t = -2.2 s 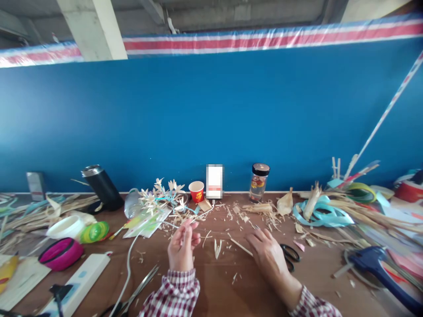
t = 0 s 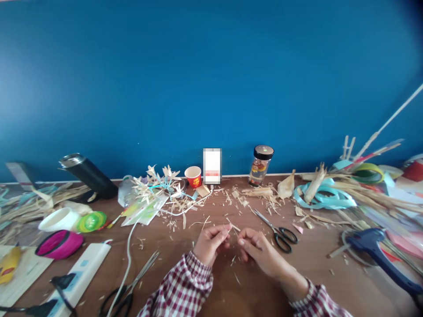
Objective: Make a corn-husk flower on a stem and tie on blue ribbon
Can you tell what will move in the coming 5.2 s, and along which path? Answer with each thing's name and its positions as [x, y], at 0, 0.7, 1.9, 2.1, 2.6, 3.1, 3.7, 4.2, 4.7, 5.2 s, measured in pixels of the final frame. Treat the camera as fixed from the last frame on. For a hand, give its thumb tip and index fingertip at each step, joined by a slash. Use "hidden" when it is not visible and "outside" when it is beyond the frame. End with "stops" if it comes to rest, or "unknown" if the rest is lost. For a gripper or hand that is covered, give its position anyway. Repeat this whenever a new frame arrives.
thin corn-husk strip: [235, 230] [232, 236] [231, 242] [229, 240] [225, 241] [225, 241] [227, 242] [226, 240] [223, 238] [217, 239]
left hand: [228, 231]/[230, 227] [230, 232]/[232, 229] [228, 229]/[228, 234] [221, 224]/[222, 228] [207, 215]/[205, 218] [205, 215]/[204, 217] [202, 214]/[202, 216] [206, 216]/[206, 219] [212, 222]/[215, 226] [211, 221]/[215, 226]
right hand: [240, 238]/[241, 246] [236, 242]/[237, 250] [233, 245]/[233, 254] [232, 247]/[234, 255] [231, 247]/[231, 255] [231, 246]/[230, 254] [232, 245]/[230, 257] [232, 245]/[230, 251] [226, 241]/[223, 253] [224, 241]/[226, 257]

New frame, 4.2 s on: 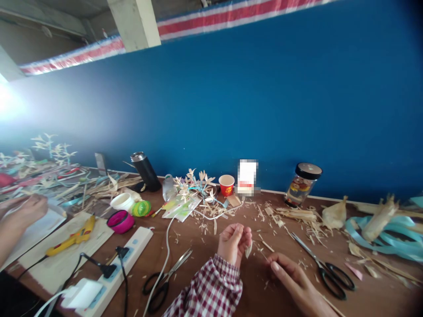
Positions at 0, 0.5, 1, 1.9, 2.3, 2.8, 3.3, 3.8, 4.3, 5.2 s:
thin corn-husk strip: [264, 256] [262, 253] [255, 252] [258, 251] [262, 251] stops
left hand: [243, 225]/[242, 229] [251, 232]/[252, 238] [250, 232]/[252, 237] [251, 233]/[254, 238] [255, 236]/[258, 241] [257, 238]/[260, 242] [259, 239]/[259, 242] stops
right hand: [272, 263]/[269, 270] [265, 257]/[260, 270] [264, 256]/[264, 275] [262, 260]/[262, 263] [265, 257]/[265, 262] [265, 259]/[262, 263] [266, 260]/[262, 262] [266, 259]/[261, 266] [269, 258]/[264, 268] [270, 255]/[259, 265]

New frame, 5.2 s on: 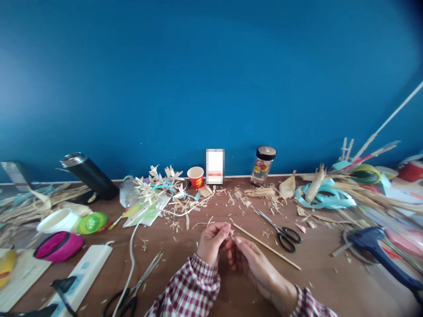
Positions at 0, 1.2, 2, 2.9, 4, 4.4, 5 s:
left hand: [228, 226]/[229, 229] [229, 227]/[230, 228] [233, 229]/[232, 234] [232, 230]/[231, 233] [233, 232]/[231, 235] [233, 233]/[232, 236] [235, 234]/[233, 239]
right hand: [237, 237]/[228, 249] [235, 239]/[229, 250] [237, 236]/[229, 250] [234, 240]/[230, 252] [233, 245]/[229, 250] [232, 245]/[228, 245] [234, 249]/[230, 253]

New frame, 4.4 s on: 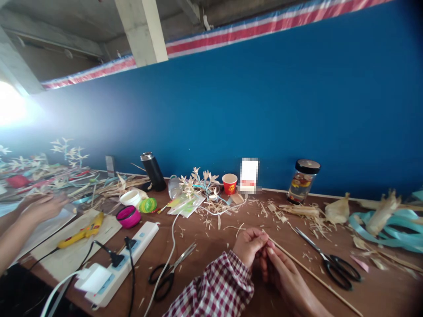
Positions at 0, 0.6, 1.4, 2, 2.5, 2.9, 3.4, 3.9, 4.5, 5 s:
thin corn-husk strip: [267, 245] [270, 247] [269, 247] [270, 248] [270, 247] [266, 246] [262, 245] [257, 245] stops
left hand: [269, 235]/[267, 240] [271, 237]/[268, 243] [271, 236]/[267, 242] [271, 236]/[268, 242] [271, 237]/[269, 243] [264, 228]/[262, 235] [257, 224]/[254, 225] [248, 219]/[244, 218] [246, 217]/[241, 216] [242, 214]/[237, 213]
right hand: [267, 249]/[262, 250] [270, 252]/[264, 258] [270, 253]/[265, 254] [270, 253]/[267, 268] [272, 250]/[271, 272] [272, 251]/[264, 262] [271, 255]/[266, 266] [269, 262]/[267, 275] [269, 264]/[272, 280] [268, 268]/[273, 282]

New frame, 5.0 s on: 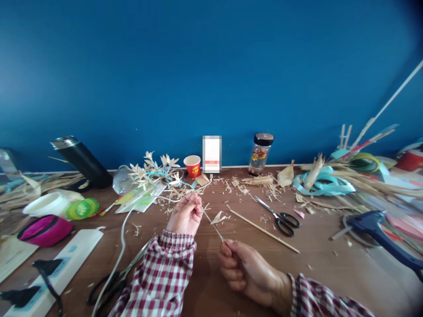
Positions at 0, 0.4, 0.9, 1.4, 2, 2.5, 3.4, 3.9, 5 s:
thin corn-husk strip: [214, 227] [214, 228] [216, 230] [217, 231] [217, 229] [231, 221] [242, 225] [237, 219] [231, 209]
left hand: [200, 197]/[195, 196] [196, 195]/[193, 194] [194, 195]/[189, 194] [195, 196]/[190, 195] [197, 196]/[194, 194] [196, 194]/[194, 193] [240, 231]/[242, 234] [242, 224]/[239, 227] [235, 218]/[233, 216]
right hand: [228, 244]/[232, 256] [227, 244]/[233, 258] [231, 238]/[231, 256] [230, 235]/[232, 258] [230, 237]/[233, 255] [240, 222]/[237, 221] [249, 217]/[246, 224] [265, 220]/[261, 217] [275, 221]/[270, 209]

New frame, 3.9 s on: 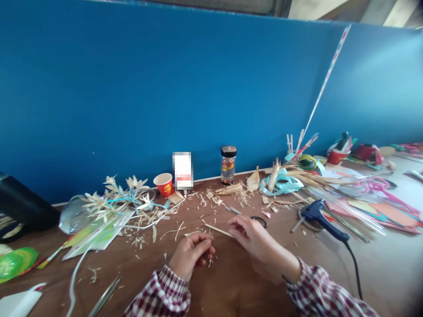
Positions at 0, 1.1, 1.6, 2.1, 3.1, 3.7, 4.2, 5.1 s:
black-handled scissors: [248, 218] [243, 220] [217, 227] [221, 233] [224, 232] [224, 231] [226, 232] [232, 218]
thin corn-husk strip: [210, 233] [203, 224] [198, 221] [202, 224] [212, 229] [212, 227] [214, 228] [207, 220]
left hand: [213, 238]/[212, 241] [207, 233]/[206, 231] [204, 230]/[202, 228] unknown
right hand: [234, 229]/[231, 227] [241, 228]/[238, 217] [218, 242]/[212, 226] [226, 240]/[215, 237] [234, 220]/[215, 240] [239, 217]/[216, 241] [233, 221]/[219, 239] [234, 228]/[235, 218]

